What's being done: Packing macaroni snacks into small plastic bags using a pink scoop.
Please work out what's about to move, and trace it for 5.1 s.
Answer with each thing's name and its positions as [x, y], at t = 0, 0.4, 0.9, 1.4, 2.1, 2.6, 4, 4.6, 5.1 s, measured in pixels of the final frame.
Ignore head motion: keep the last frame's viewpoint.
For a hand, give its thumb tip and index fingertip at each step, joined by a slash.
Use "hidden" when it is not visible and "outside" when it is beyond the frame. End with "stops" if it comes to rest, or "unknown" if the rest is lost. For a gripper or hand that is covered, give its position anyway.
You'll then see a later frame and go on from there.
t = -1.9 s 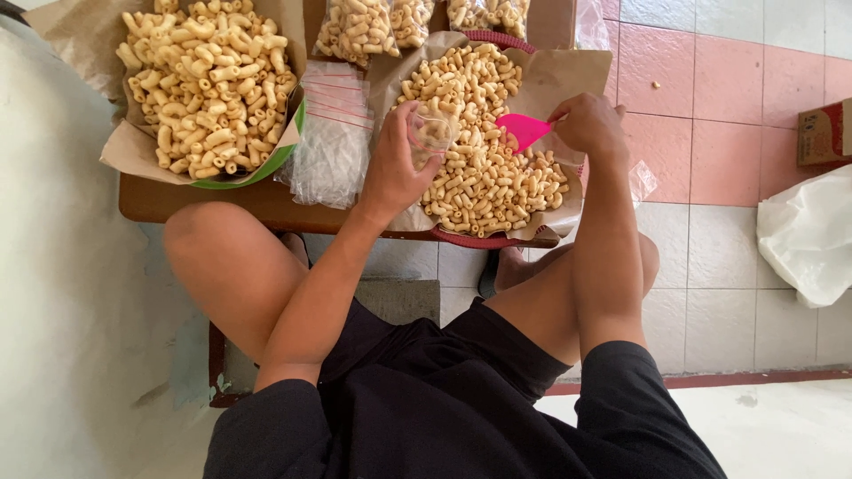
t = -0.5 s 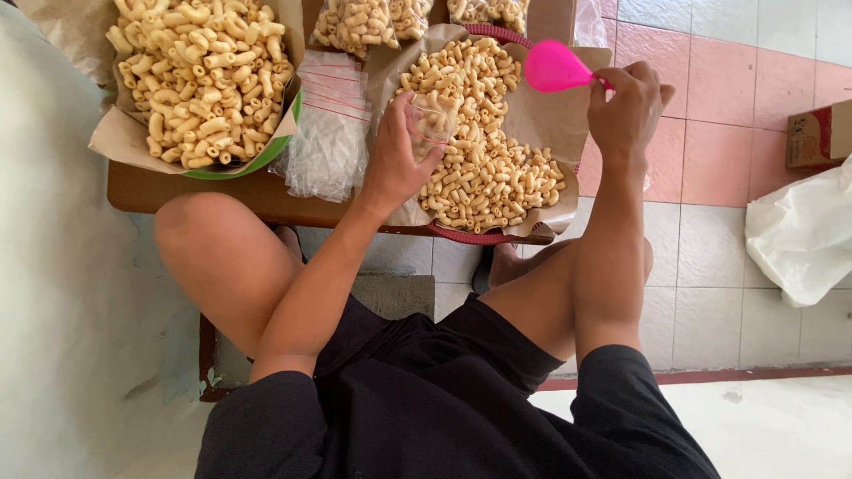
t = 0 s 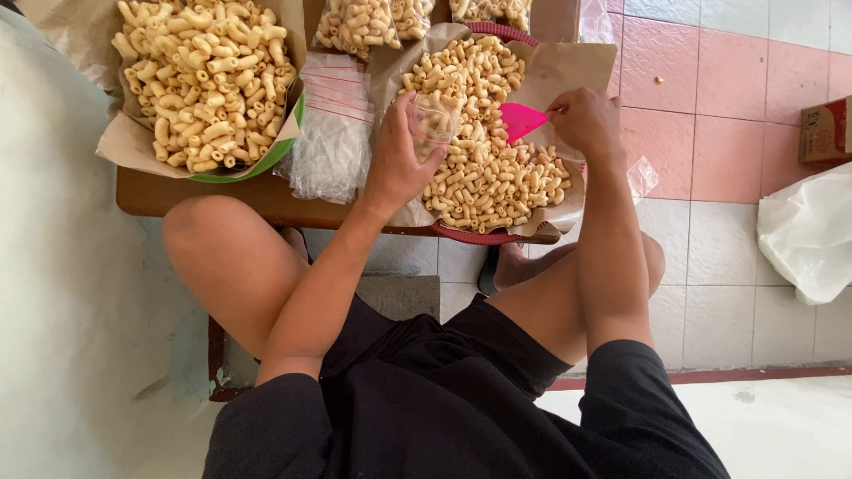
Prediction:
pink plastic scoop: [524, 120] [534, 112] [511, 112] [506, 122] [509, 111] [509, 78] [530, 109] [485, 81] [571, 41]
small clear plastic bag: [434, 124] [434, 124] [435, 126] [435, 126] [434, 127] [436, 128] [431, 125] [432, 124] [417, 131]
right hand: [556, 111]/[547, 115] [576, 108]/[569, 106] [546, 106]/[543, 105] [539, 113]/[534, 114] [549, 106]/[542, 106] [554, 83]/[550, 75] [564, 105]/[558, 103] [536, 88]/[533, 79] [607, 77]/[606, 63]

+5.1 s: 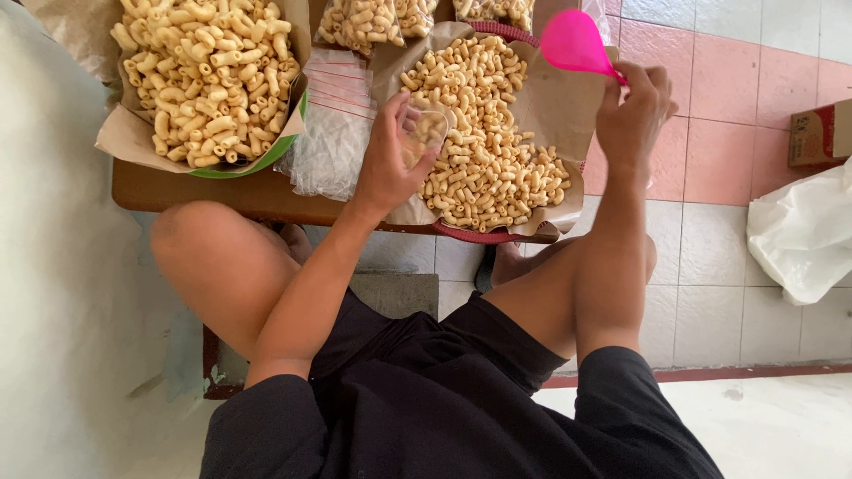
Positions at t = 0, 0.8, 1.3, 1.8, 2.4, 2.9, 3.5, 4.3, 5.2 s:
pink plastic scoop: [576, 44] [542, 118] [550, 109] [562, 109] [572, 94] [536, 101] [553, 84] [563, 81] [545, 86]
small clear plastic bag: [425, 130] [376, 169] [376, 165] [387, 167] [395, 163] [416, 142] [467, 118] [444, 138] [468, 135]
left hand: [439, 148]/[408, 94] [392, 175]/[350, 119] [387, 172]/[354, 114] [393, 177]/[377, 127] [400, 169]/[384, 120] [432, 150]/[404, 103] [476, 135]/[460, 83] [463, 149]/[423, 109] [482, 146]/[461, 105]
right hand: [611, 81]/[610, 67] [574, 118]/[570, 116] [582, 117]/[584, 117] [587, 131]/[590, 123] [599, 107]/[601, 103] [573, 95]/[561, 100] [592, 90]/[588, 86] [595, 91]/[592, 90] [582, 98]/[580, 91]

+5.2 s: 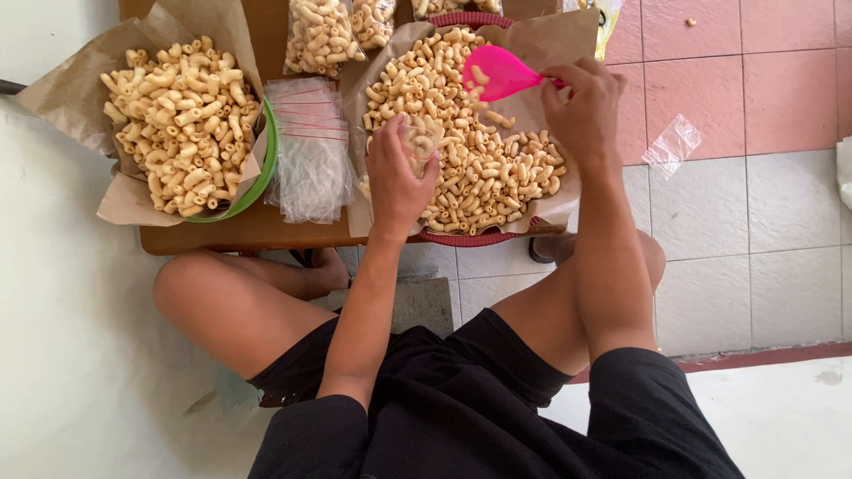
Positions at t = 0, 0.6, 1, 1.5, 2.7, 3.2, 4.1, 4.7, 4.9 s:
pink plastic scoop: [502, 73] [509, 53] [514, 113] [503, 90] [540, 75] [497, 107] [488, 123] [488, 86] [485, 87]
small clear plastic bag: [418, 145] [400, 152] [405, 167] [422, 153] [364, 184] [366, 180] [381, 172] [385, 147] [391, 144]
left hand: [437, 153]/[402, 116] [422, 158]/[375, 126] [425, 173]/[380, 144] [441, 160]/[403, 124] [379, 188]/[328, 163] [387, 186]/[341, 161] [407, 179]/[355, 142] [407, 159]/[359, 111] [414, 160]/[368, 110]
right hand: [545, 78]/[542, 71] [557, 64]/[555, 59] [554, 106]/[544, 103] [547, 90]/[542, 86] [576, 82]/[574, 74] [538, 102]/[530, 102] [523, 120]/[520, 118] [528, 98]/[525, 90] [529, 100]/[527, 93]

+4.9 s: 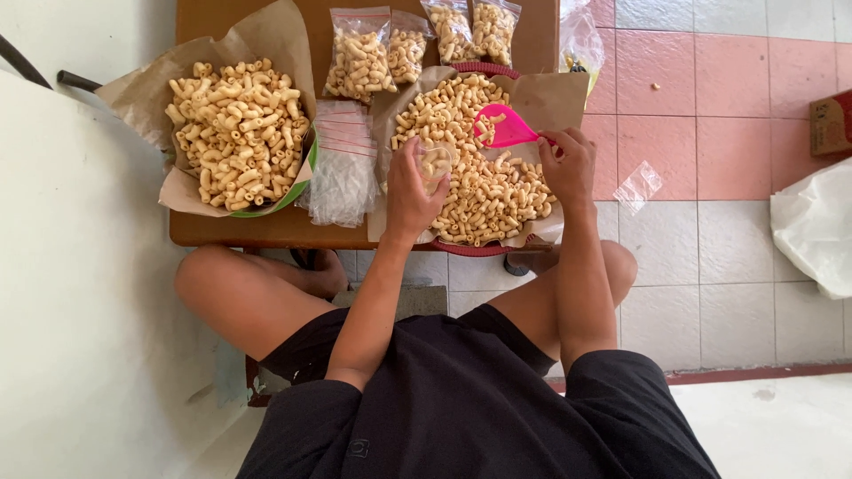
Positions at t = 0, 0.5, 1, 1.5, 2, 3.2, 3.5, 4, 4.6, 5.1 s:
pink plastic scoop: [506, 126] [444, 146] [527, 140] [511, 157] [485, 180] [496, 155] [476, 133] [443, 129] [506, 91] [485, 126]
small clear plastic bag: [433, 164] [424, 168] [405, 171] [387, 168] [387, 178] [367, 188] [369, 188] [364, 191] stops
left hand: [449, 178]/[419, 136] [440, 180]/[410, 139] [420, 188]/[390, 146] [399, 177]/[371, 148] [391, 181]/[361, 153] [374, 186]/[343, 162] [375, 187]/[344, 162] [370, 189]/[337, 164] [374, 194]/[350, 170] [368, 194]/[337, 169]
right hand: [540, 140]/[539, 134] [480, 165]/[482, 158] [549, 174]/[559, 174] [537, 181]/[540, 174] [514, 203]/[512, 194] [531, 175]/[523, 160] [505, 169]/[496, 147] [473, 162]/[468, 137] [533, 131]/[529, 105] [506, 165]/[513, 140]

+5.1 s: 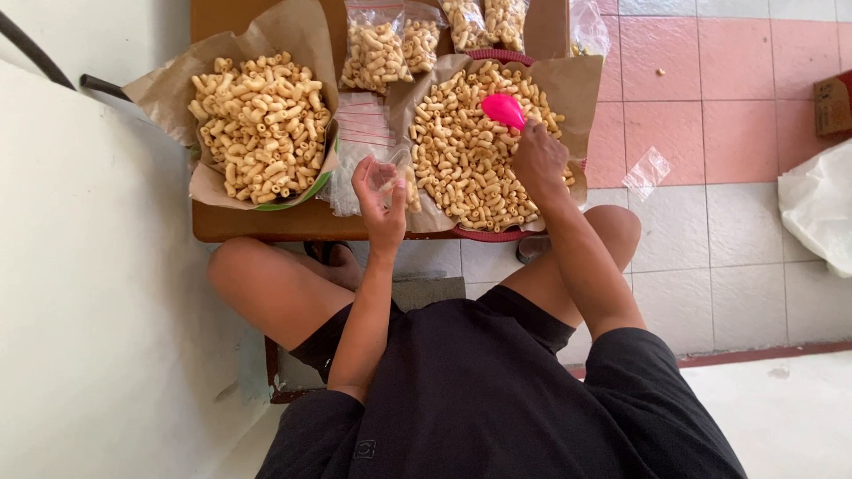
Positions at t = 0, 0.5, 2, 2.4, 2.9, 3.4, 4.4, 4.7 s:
pink plastic scoop: [505, 110] [536, 137] [559, 132] [578, 203] [542, 183] [546, 190] [514, 192] [522, 154]
left hand: [398, 179]/[367, 156] [396, 180]/[364, 156] [405, 184]/[374, 160] [412, 185]/[383, 160] stops
right hand: [527, 149]/[532, 124] [558, 162]/[560, 163] [573, 158]/[582, 157] [607, 205]/[616, 212] [565, 187]/[571, 196] [580, 188]/[590, 194] [545, 192]/[548, 206] [554, 165]/[553, 182]

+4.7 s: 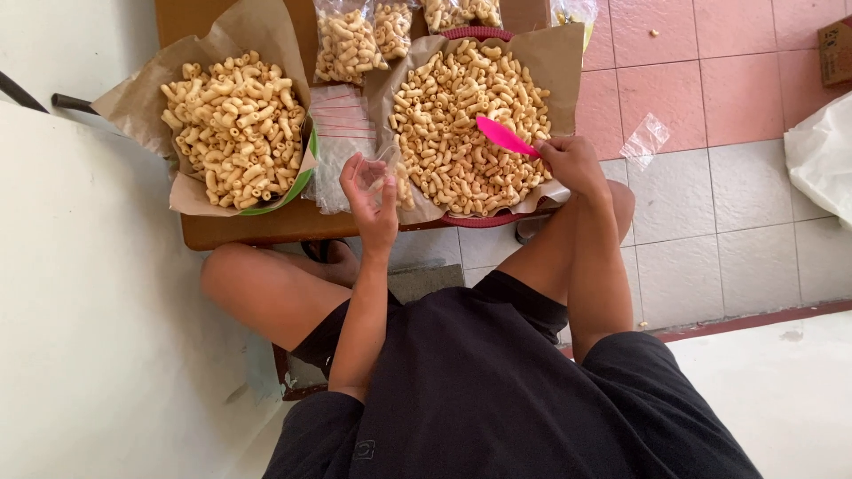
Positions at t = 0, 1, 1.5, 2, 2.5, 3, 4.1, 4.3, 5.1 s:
pink plastic scoop: [505, 136] [482, 136] [421, 174] [469, 129] [429, 160] [462, 135] [484, 124] [499, 108] [488, 128]
right hand: [538, 144]/[538, 161] [507, 160]/[503, 169] [456, 194]/[448, 200] [488, 158]/[483, 164] [459, 187]/[453, 192] [483, 162]/[476, 168] [506, 146]/[504, 154] [522, 136]/[518, 143] [513, 144]/[514, 150]

